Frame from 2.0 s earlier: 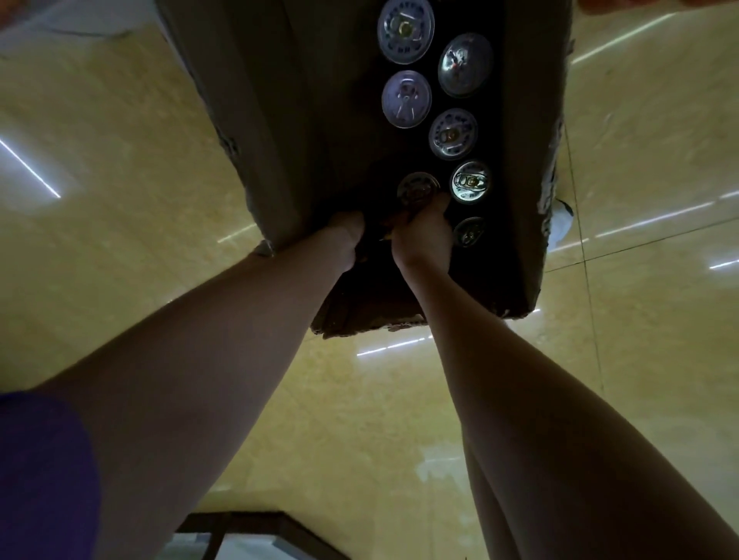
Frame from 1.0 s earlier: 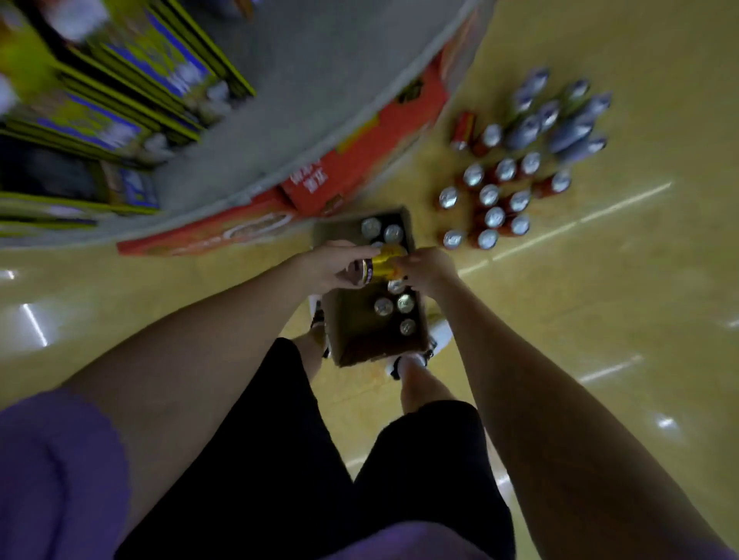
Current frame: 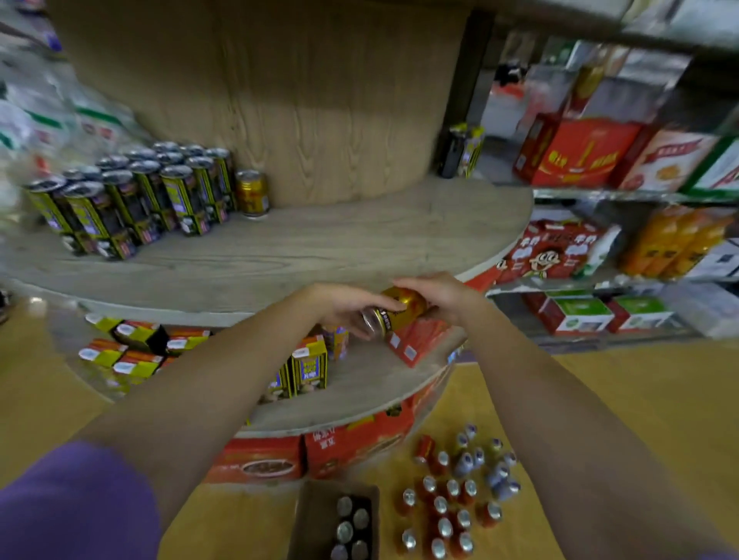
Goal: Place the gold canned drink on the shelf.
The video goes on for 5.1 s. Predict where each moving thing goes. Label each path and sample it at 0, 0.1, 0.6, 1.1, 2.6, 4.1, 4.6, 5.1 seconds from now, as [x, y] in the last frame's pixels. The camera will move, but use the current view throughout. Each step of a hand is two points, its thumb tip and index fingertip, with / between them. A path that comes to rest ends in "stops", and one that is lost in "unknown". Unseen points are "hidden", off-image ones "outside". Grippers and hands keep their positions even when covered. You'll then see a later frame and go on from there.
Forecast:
gold drink can: [395, 311] [384, 298] [264, 228] [203, 214] [227, 203] [232, 211] stops
left hand: [403, 309]/[396, 322] [396, 303]/[389, 309] [277, 232]/[276, 218] [216, 211]/[223, 201] [209, 194]/[232, 193] [331, 434]/[333, 443] [339, 482]/[337, 489] [323, 539]/[324, 543]
right hand: [387, 284]/[394, 292] [384, 268]/[391, 276] [275, 251]/[291, 238] [200, 236]/[233, 213] [229, 223]/[251, 222] [365, 457]/[359, 452] [357, 520]/[361, 519] outside

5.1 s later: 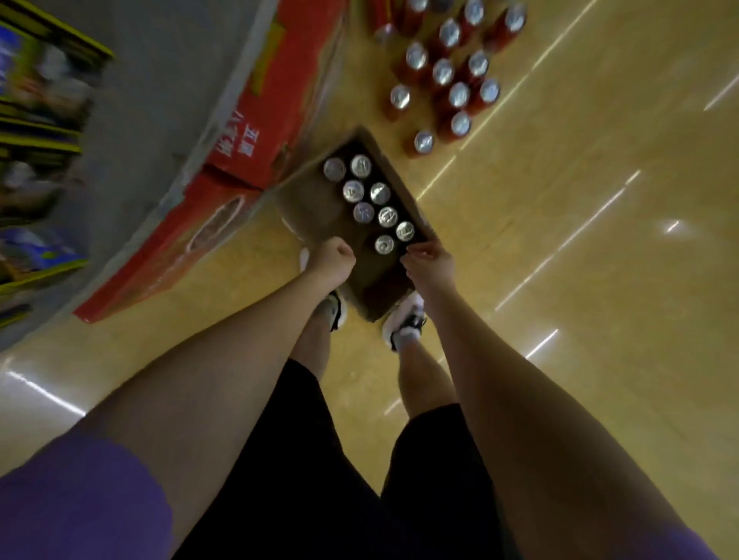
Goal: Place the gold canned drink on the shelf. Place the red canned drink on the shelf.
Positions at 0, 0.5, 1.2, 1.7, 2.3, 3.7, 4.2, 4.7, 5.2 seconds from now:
left hand: [350, 257]/[354, 259] [373, 263]/[376, 259] [354, 251]/[357, 248] [354, 257]/[356, 253] [381, 262]/[374, 223] unknown
right hand: [404, 260]/[406, 256] [397, 268]/[397, 258] [388, 254]/[382, 232] [377, 262]/[387, 242] [373, 221]/[396, 237] unknown

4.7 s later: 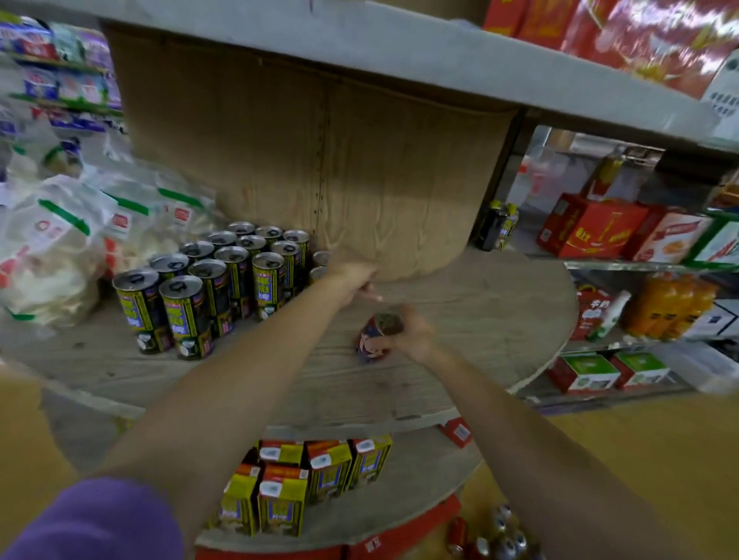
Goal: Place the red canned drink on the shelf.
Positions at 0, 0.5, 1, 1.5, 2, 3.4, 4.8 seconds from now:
red milk drink can: [379, 336] [366, 313] [367, 289] [356, 269] [356, 271] hidden hidden
left hand: [381, 274]/[376, 277] [387, 291]/[385, 285] [382, 293]/[388, 274] [376, 245]/[376, 240] [369, 247]/[368, 244] outside outside
right hand: [372, 344]/[386, 323] [346, 318]/[380, 306] [352, 314]/[380, 301] [339, 286]/[369, 279] [349, 291]/[369, 284] outside outside

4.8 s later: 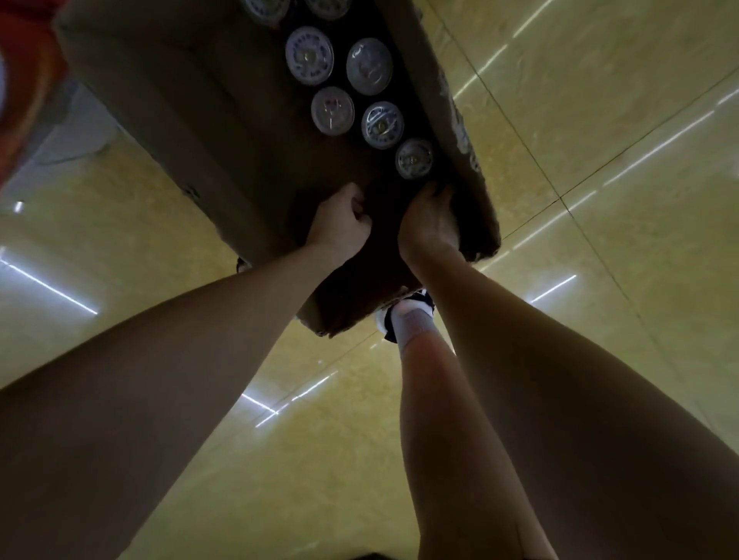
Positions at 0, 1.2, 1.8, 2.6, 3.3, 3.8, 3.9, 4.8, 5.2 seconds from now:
left hand: [363, 217]/[364, 205] [326, 284]/[340, 216] unknown
right hand: [424, 208]/[436, 182] [322, 242]/[357, 221] unknown

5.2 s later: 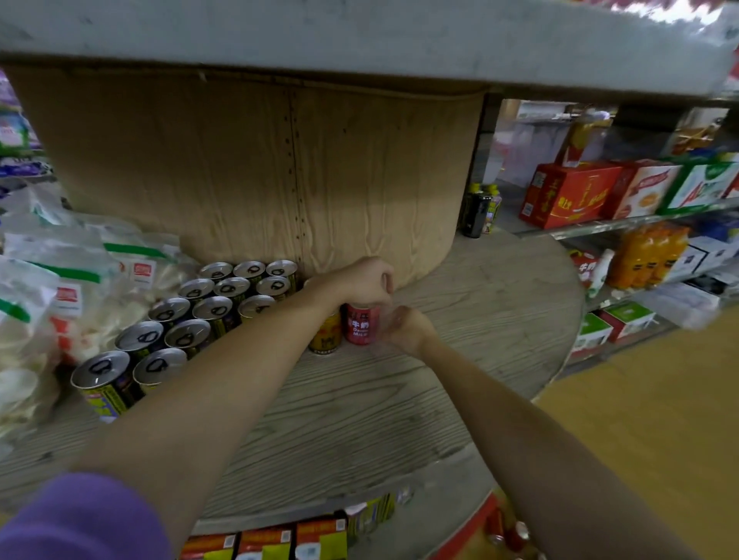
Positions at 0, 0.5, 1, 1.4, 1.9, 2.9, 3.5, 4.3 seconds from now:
left hand: [390, 302]/[390, 294] [506, 361]/[510, 363] [569, 535]/[578, 544] outside outside outside outside outside
right hand: [376, 337]/[384, 334] [541, 381]/[542, 387] [613, 544]/[625, 551] outside outside outside outside outside

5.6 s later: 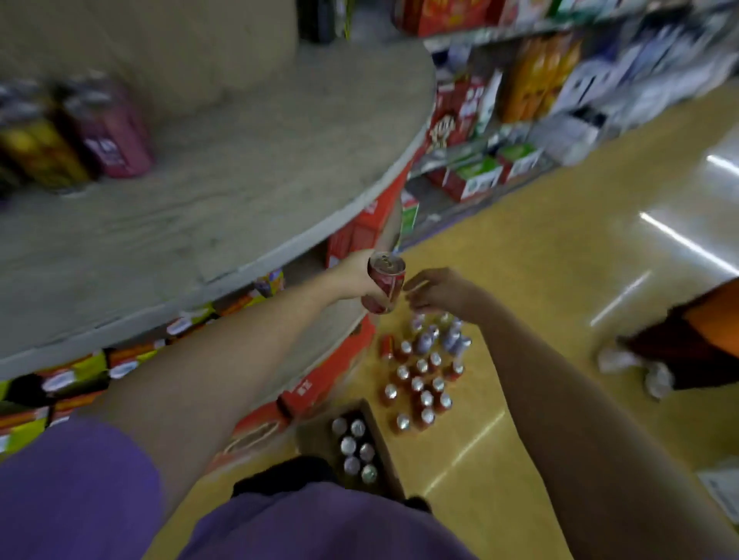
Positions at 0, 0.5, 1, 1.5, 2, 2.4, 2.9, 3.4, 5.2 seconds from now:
red milk drink can: [385, 282] [358, 185] [170, 221] [84, 205] [84, 175] [92, 164] [79, 163] [75, 155] hidden
left hand: [391, 312]/[394, 274] [382, 195]/[351, 167] [179, 206]/[165, 177] [128, 194]/[95, 173] [109, 158]/[77, 156] [115, 143]/[73, 138] [115, 137]/[78, 144] [185, 187]/[183, 187] [330, 473]/[327, 468]
right hand: [417, 309]/[412, 298] [350, 237]/[351, 215] [182, 288]/[175, 243] [101, 237]/[116, 208] [107, 207]/[137, 178] [116, 195]/[147, 168] [109, 186]/[136, 181] [231, 206]/[237, 201] [363, 418]/[364, 423]

